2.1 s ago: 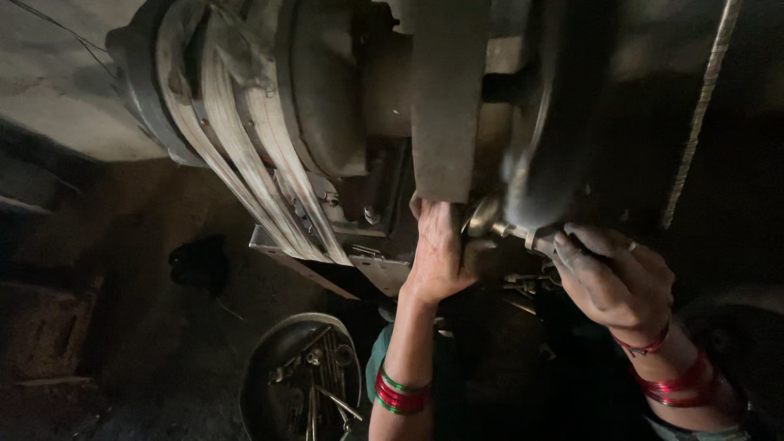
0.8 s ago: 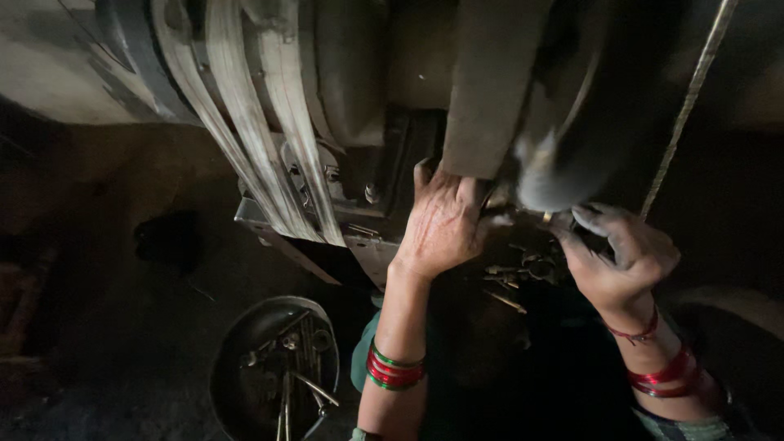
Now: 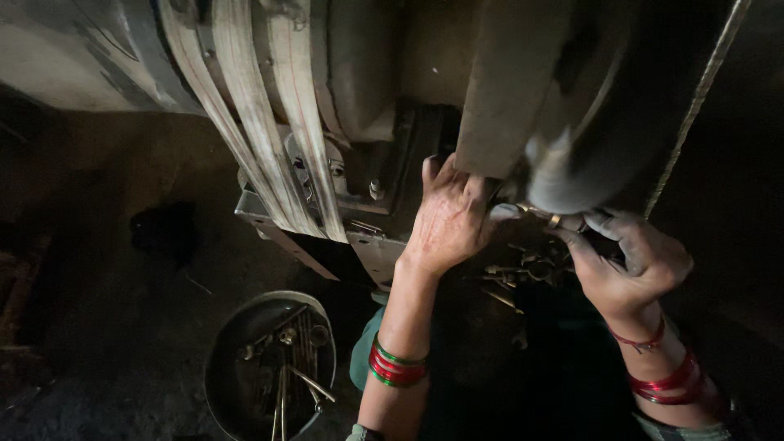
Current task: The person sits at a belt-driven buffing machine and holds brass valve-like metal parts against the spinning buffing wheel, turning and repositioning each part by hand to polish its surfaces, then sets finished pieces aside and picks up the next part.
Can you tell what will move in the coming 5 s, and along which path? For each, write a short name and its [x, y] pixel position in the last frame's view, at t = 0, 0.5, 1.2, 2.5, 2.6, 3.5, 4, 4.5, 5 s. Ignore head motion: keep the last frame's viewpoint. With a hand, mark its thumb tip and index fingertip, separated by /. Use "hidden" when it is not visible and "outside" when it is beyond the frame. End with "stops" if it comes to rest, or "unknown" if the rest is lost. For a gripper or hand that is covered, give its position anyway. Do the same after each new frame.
brass valve part: [533, 213] [534, 232] [522, 216] [533, 233] [532, 230] [533, 231] [528, 228] [514, 248] [511, 234]
left hand: [501, 214]/[488, 167] [494, 244]/[474, 189] [491, 225]/[473, 175] [494, 247]/[483, 197] [493, 246]/[487, 195] [507, 240]/[486, 198] [500, 237]/[479, 195] [493, 248]/[473, 215] [483, 238]/[470, 202]
right hand: [560, 221]/[594, 220] [578, 252]/[600, 249] [560, 235]/[630, 234] [570, 250]/[594, 246] [570, 249]/[595, 242] [571, 248]/[591, 238] [572, 250]/[593, 243] [561, 284]/[576, 278] [553, 254]/[570, 244]

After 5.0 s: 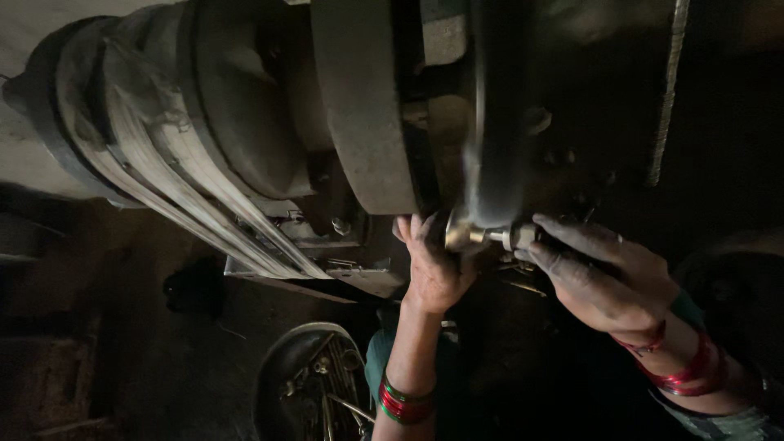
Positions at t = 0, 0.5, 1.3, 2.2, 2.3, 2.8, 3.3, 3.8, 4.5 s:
brass valve part: [486, 236] [488, 236] [499, 230] [477, 234] [477, 234] [474, 214] [477, 252] [471, 226] [491, 315]
left hand: [470, 241]/[442, 212] [469, 243]/[446, 217] [481, 248]/[457, 210] [461, 241]/[436, 215] [463, 238]/[435, 215] [457, 230]/[430, 185] [462, 238]/[438, 228] [458, 233]/[431, 208] [468, 303]/[494, 284]
right hand: [528, 251]/[536, 241] [545, 239]/[541, 233] [540, 246]/[555, 233] [517, 260]/[525, 250] [520, 261]/[522, 252] [511, 241]/[526, 228] [532, 279]/[536, 280] [526, 255]/[528, 253] [580, 324]/[574, 316]

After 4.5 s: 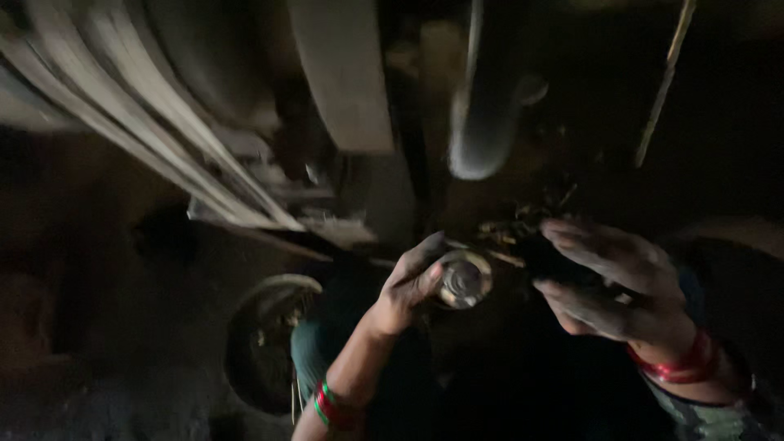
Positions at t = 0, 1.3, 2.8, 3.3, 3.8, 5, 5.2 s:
brass valve part: [463, 278] [494, 226] [489, 187] [481, 186] [482, 197] [489, 183] [495, 191]
left hand: [441, 265]/[469, 248] [481, 250]/[456, 192] [470, 208]/[440, 167] [460, 209]/[427, 174] [458, 212]/[429, 174] [464, 197]/[442, 157] [463, 204]/[442, 165]
right hand: [548, 292]/[544, 283] [525, 218]/[517, 197] [513, 190]/[530, 155] [498, 192]/[517, 153] [501, 208]/[525, 175] [508, 194]/[537, 164] [514, 202]/[545, 174]

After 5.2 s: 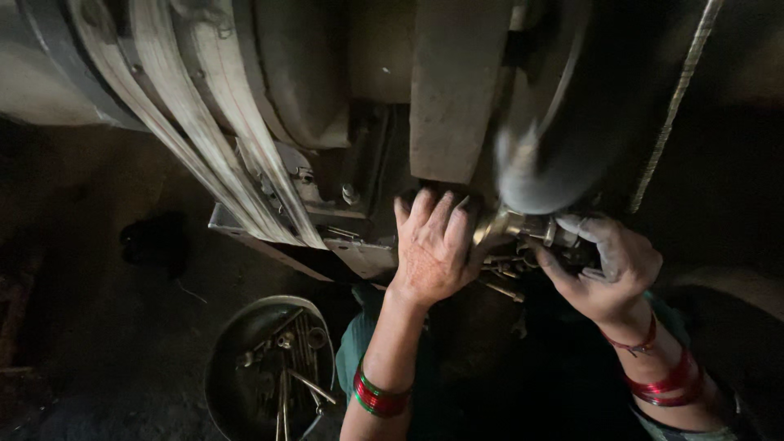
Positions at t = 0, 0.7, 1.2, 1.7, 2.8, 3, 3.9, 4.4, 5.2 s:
brass valve part: [519, 228] [510, 217] [503, 217] [493, 202] [512, 214] [513, 212] [514, 227] [516, 230] [523, 225]
left hand: [486, 238]/[471, 198] [478, 229]/[461, 191] [483, 231]/[457, 198] [470, 228]/[439, 183] [484, 235]/[456, 190] [480, 239]/[455, 195] [491, 234]/[463, 196] [486, 232]/[461, 198] [492, 233]/[471, 199]
right hand: [537, 239]/[570, 216] [526, 228]/[555, 207] [515, 233]/[555, 207] [525, 216]/[551, 195] [559, 225]/[586, 208] [556, 234]/[588, 216] [541, 254]/[580, 230] [547, 252]/[580, 230] [556, 249]/[591, 231]

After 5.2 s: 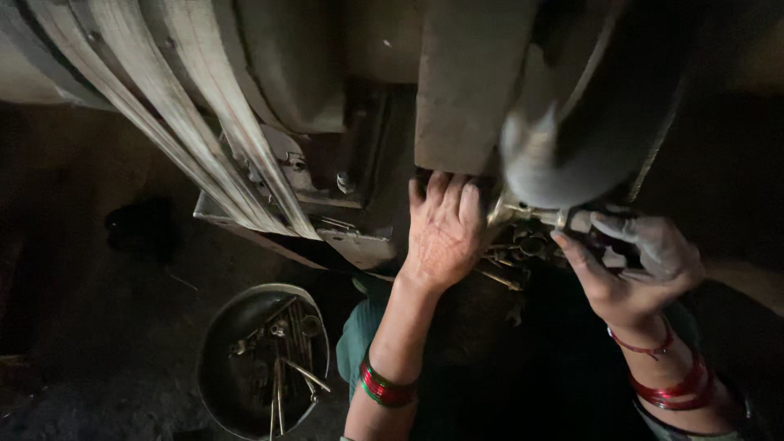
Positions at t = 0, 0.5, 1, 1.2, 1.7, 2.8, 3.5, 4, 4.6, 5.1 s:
brass valve part: [530, 213] [517, 205] [513, 224] [509, 217] [518, 199] [519, 197] [521, 197] [518, 201] [500, 185] [493, 189]
left hand: [496, 222]/[475, 185] [488, 215]/[462, 177] [474, 216]/[457, 181] [478, 214]/[453, 177] [482, 207]/[462, 175] [470, 186]/[467, 168] [472, 190]/[471, 169] [469, 194]/[462, 171] [480, 205]/[463, 162] [495, 202]/[479, 159]
right hand: [565, 240]/[605, 221] [555, 231]/[595, 207] [547, 253]/[594, 236] [549, 249]/[593, 227] [556, 227]/[596, 203] [555, 222]/[590, 210] [555, 223]/[591, 211] [550, 226]/[594, 204] [542, 209]/[574, 197] [559, 212]/[583, 192]

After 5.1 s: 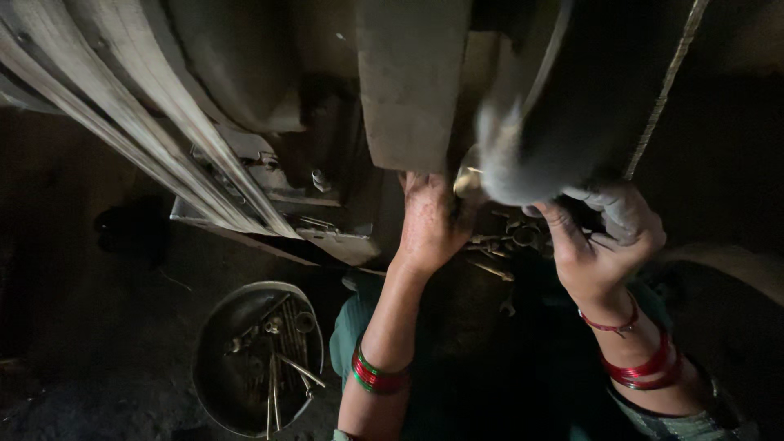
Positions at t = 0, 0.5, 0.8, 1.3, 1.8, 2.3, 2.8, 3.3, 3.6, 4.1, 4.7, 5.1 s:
brass valve part: [478, 181] [474, 176] [473, 176] [485, 168] [494, 162] [510, 183] [512, 195] [504, 221] [471, 280] [462, 252] [465, 264] [477, 259]
left hand: [481, 195]/[463, 151] [473, 201]/[456, 161] [476, 193]/[453, 140] [489, 186]/[459, 146] [476, 209]/[437, 126] [478, 201]/[446, 151] [461, 210]/[449, 167] [461, 227]/[450, 174] [467, 260]/[450, 221] [450, 240]/[417, 217] [454, 273]/[427, 248] [456, 249]/[437, 227]
right hand: [543, 204]/[567, 183] [540, 195]/[565, 179] [536, 194]/[560, 178] [548, 182]/[579, 163] [549, 186]/[577, 174] [558, 206]/[592, 192] [556, 230]/[621, 212] [542, 252]/[551, 259] [530, 340]/[523, 344] [505, 284]/[532, 278] [461, 306]/[491, 262] [478, 280]/[504, 250]

